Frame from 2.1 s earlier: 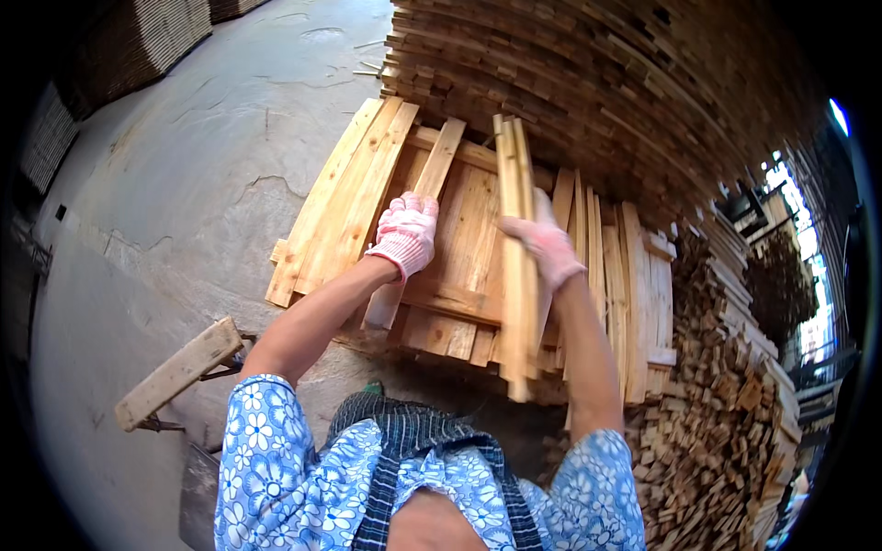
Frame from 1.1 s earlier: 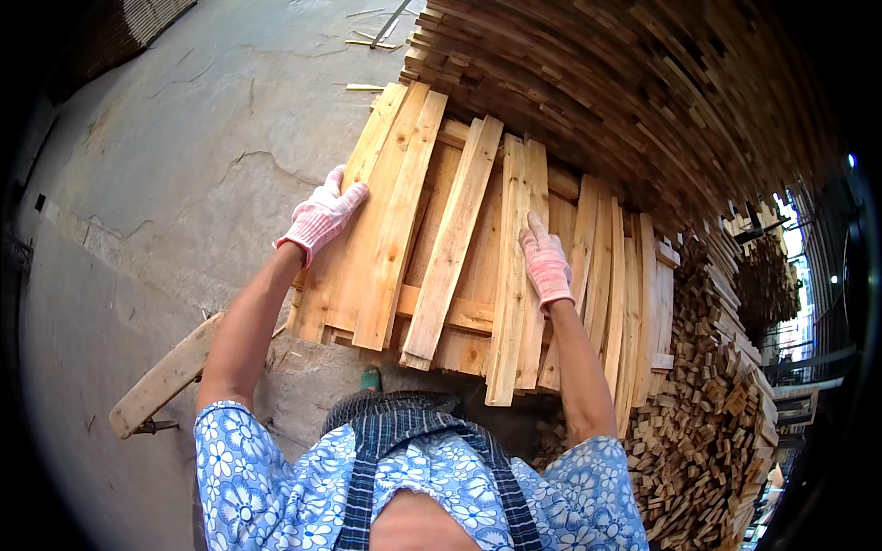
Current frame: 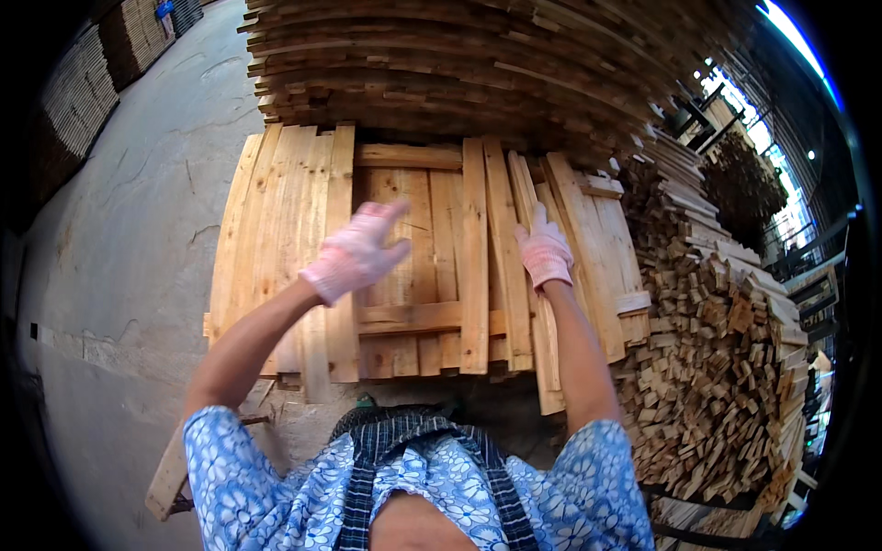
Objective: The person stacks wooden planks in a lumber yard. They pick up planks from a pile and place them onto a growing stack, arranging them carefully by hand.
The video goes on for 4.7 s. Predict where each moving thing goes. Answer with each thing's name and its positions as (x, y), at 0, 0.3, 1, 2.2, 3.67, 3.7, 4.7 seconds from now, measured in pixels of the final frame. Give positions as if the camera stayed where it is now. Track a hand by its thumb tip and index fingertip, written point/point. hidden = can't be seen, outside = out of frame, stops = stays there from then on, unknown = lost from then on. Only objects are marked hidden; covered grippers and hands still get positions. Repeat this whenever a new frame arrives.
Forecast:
pair of tan wooden planks: (488, 255) (498, 254) (481, 256) (294, 261) hidden hidden hidden
few light wooden planks: (537, 275) (567, 272) (596, 260) (380, 258) (359, 267) (359, 267) hidden
bunch of orange-tan planks: hidden hidden (560, 284) (560, 284) (559, 283) (554, 279) (382, 269)
left hand: (407, 246)/(398, 200) (499, 242)/(466, 204) (492, 235)/(465, 188) (314, 229)/(305, 203) (556, 217)/(506, 180) (544, 212)/(496, 175) (328, 186)/(310, 169)
right hand: (516, 227)/(539, 210) (560, 216)/(563, 206) (571, 247)/(592, 207) (371, 209)/(405, 179) (552, 212)/(556, 196) (545, 214)/(555, 195) (478, 230)/(506, 187)

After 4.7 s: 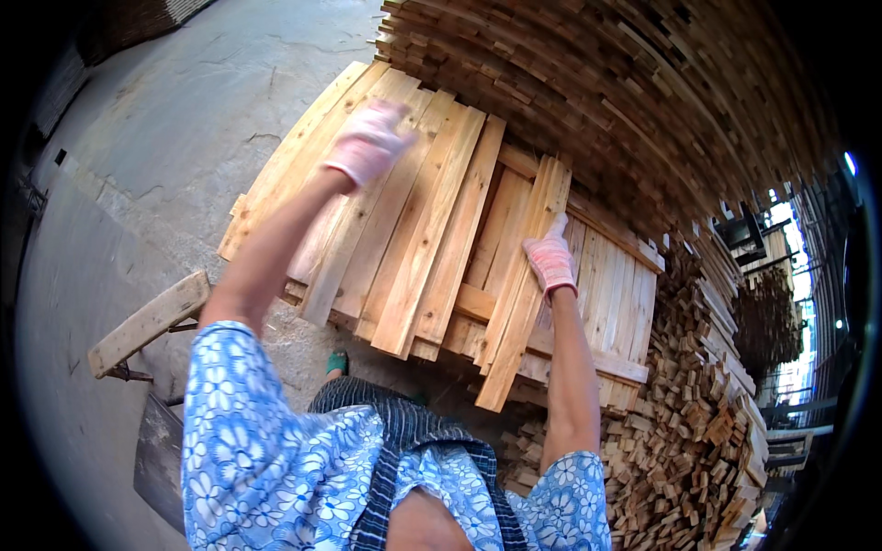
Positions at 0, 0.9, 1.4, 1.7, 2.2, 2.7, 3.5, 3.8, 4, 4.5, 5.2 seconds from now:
narrow tan plank: (528, 287) (495, 262) (527, 275) (508, 273) (467, 249) (548, 277) (529, 270) (521, 267) stops
bundle of reddish planks: hidden hidden hidden hidden hidden hidden hidden hidden hidden (746, 505) (723, 521)
left hand: (413, 136)/(403, 115) (320, 131)/(304, 133) (306, 142)/(296, 136) (301, 148)/(293, 141) (276, 134)/(284, 133) (252, 218)/(245, 205) (243, 259)/(225, 232) (269, 239)/(249, 203) (506, 393)/(535, 358) (720, 493)/(747, 496) (700, 500)/(732, 484)
right hand: (526, 241)/(567, 215) (488, 209)/(527, 184) (529, 215)/(549, 204) (510, 206)/(533, 200) (475, 184)/(495, 167) (560, 237)/(559, 223) (552, 278)/(563, 256) (554, 311)/(577, 290) (635, 427)/(660, 417) (707, 513)/(741, 504) (693, 548)/(708, 550)

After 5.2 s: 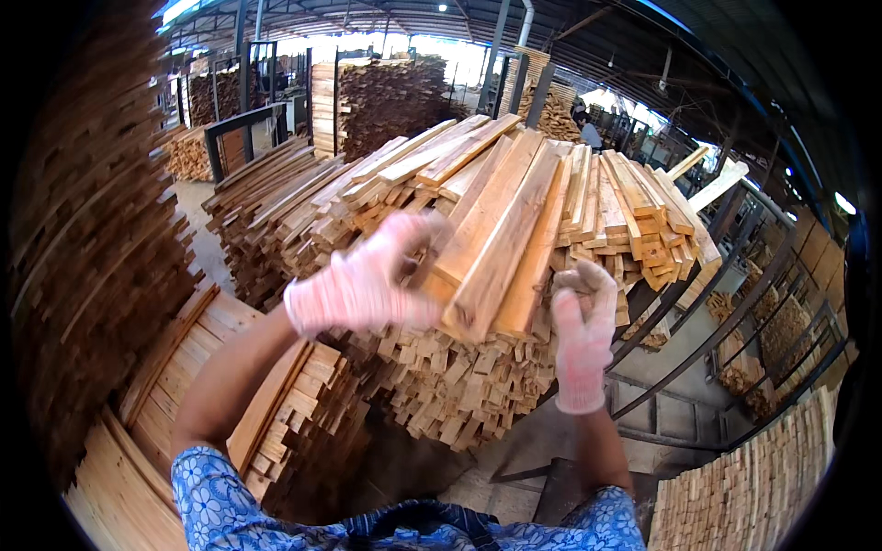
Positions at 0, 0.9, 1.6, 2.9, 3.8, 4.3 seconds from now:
bundle of reddish planks: (499, 234) (256, 387) (201, 423) (209, 397) (194, 409) (194, 409)
narrow wooden spacer strips: hidden hidden (140, 445) (151, 523) hidden hidden
left hand: (437, 296)/(438, 219) (298, 423)/(249, 409) (187, 480)/(158, 473) (150, 523)/(144, 522) unknown
right hand: (536, 290)/(558, 246) (297, 381)/(289, 336) (208, 417)/(198, 374) (200, 392)/(186, 372) (171, 458)/(165, 425) (185, 467)/(176, 449)

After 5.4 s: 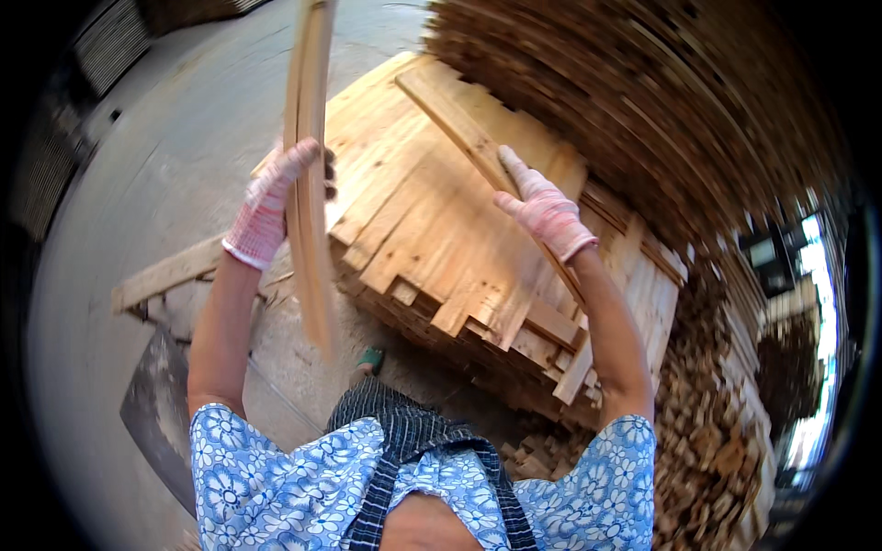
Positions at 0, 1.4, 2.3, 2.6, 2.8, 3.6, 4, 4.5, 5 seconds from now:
narrow wooden spacer strips: (307, 172) (392, 312) (379, 289) (391, 272) (402, 268) (404, 201) (348, 220) (348, 220) hidden
tan wooden spacer strip: (496, 172) (459, 91) (491, 99) stops
left hand: (320, 151)/(327, 149) (393, 282)/(383, 284) (374, 290)/(355, 297) (414, 294)/(371, 286) (394, 293)/(378, 288) (422, 268)/(422, 234) (430, 308)/(447, 268) (481, 349)/(505, 318) (600, 518)/(634, 505)
right hand: (496, 201)/(507, 156) (491, 119)/(486, 94) (530, 222)/(535, 196) (523, 219)/(529, 193) (509, 232)/(512, 200) (441, 251)/(435, 211) (437, 241)/(441, 204) (547, 246)/(549, 234) outside

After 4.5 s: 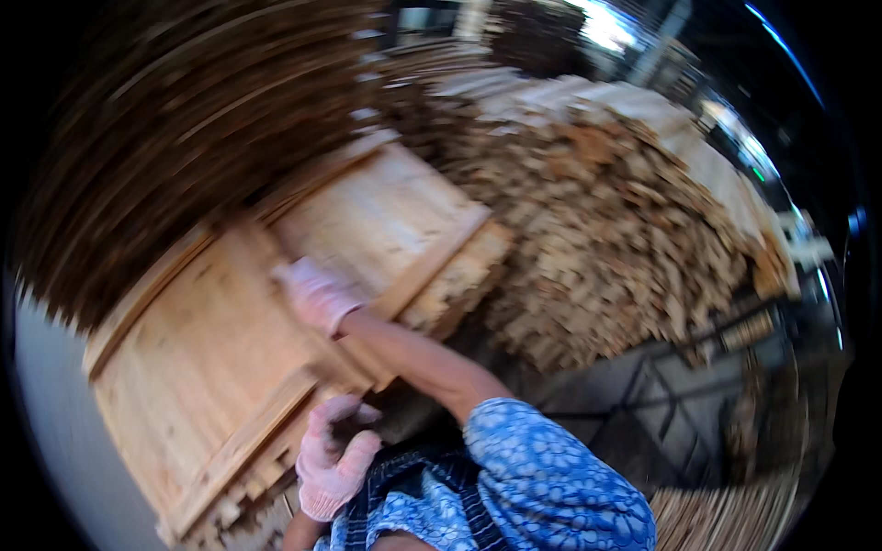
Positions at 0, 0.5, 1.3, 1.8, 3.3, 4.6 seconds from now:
large bundle of orange planks: hidden (779, 239) (768, 250) (768, 253) (726, 325) (178, 428)
pale yellow plank: hidden hidden hidden hidden (735, 358) (202, 416)
left hand: (370, 438)/(345, 401) (594, 329)/(596, 289) (772, 260)/(769, 221) (776, 283)/(770, 246) (729, 321)/(714, 306) (159, 387)/(121, 372)
right hand: (292, 289)/(282, 279) (706, 266)/(722, 252) (795, 271)/(776, 247) (793, 290)/(774, 270) (741, 366)/(722, 342) (158, 363)/(178, 312)

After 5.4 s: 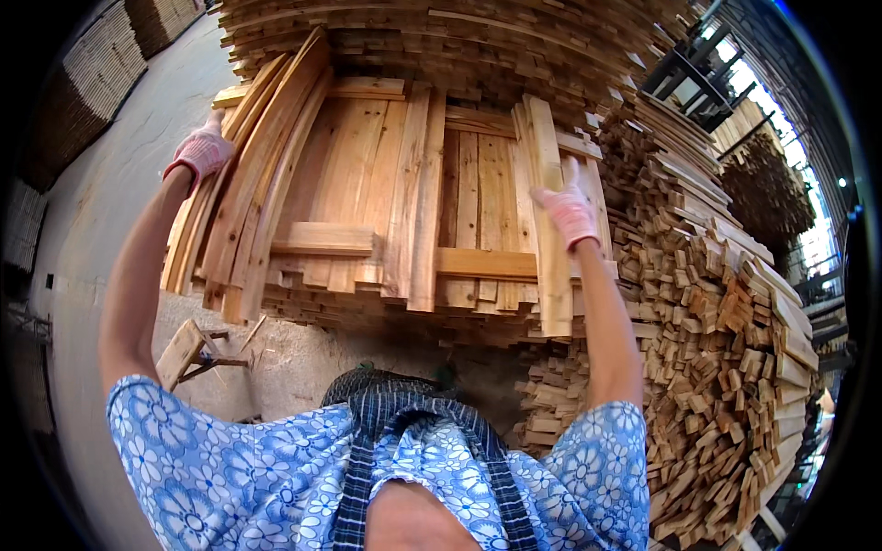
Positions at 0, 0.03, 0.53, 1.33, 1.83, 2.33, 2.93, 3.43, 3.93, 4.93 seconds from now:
large bundle of orange planks: (251, 172) (246, 175) (246, 173) (270, 181) (274, 189) (243, 177) stops
pale yellow plank: (550, 214) (547, 213) (594, 223) (586, 209) (586, 209) (586, 209) (586, 209) (586, 209) hidden hidden
pale pinkish plank: (529, 186) (524, 186) (545, 218) (545, 218) (541, 214) (440, 217) (457, 170) (457, 170) (457, 170) hidden
small bunch of brown planks: hidden hidden hidden hidden (300, 192) (314, 188) (394, 200) (506, 219) (521, 219) (494, 224)
yellowish wooden plank: hidden hidden hidden hidden hidden hidden (379, 167) (498, 202) (498, 191) (444, 169)
left hand: (224, 145)/(219, 119) (222, 149)/(212, 126) (216, 178)/(198, 167) (232, 175)/(217, 144) (264, 187)/(249, 140) (310, 202)/(268, 160) (408, 213)/(359, 188) (513, 236)/(475, 201) (505, 218)/(480, 204) (452, 228)/(427, 169)
right hand: (528, 195)/(557, 161) (525, 193)/(552, 159) (564, 204)/(579, 175) (419, 169)/(429, 152) (523, 180)/(535, 168) (394, 146)/(417, 120) (410, 167)/(396, 160) (520, 195)/(546, 165) (560, 189)/(575, 157) (510, 196)/(522, 165)

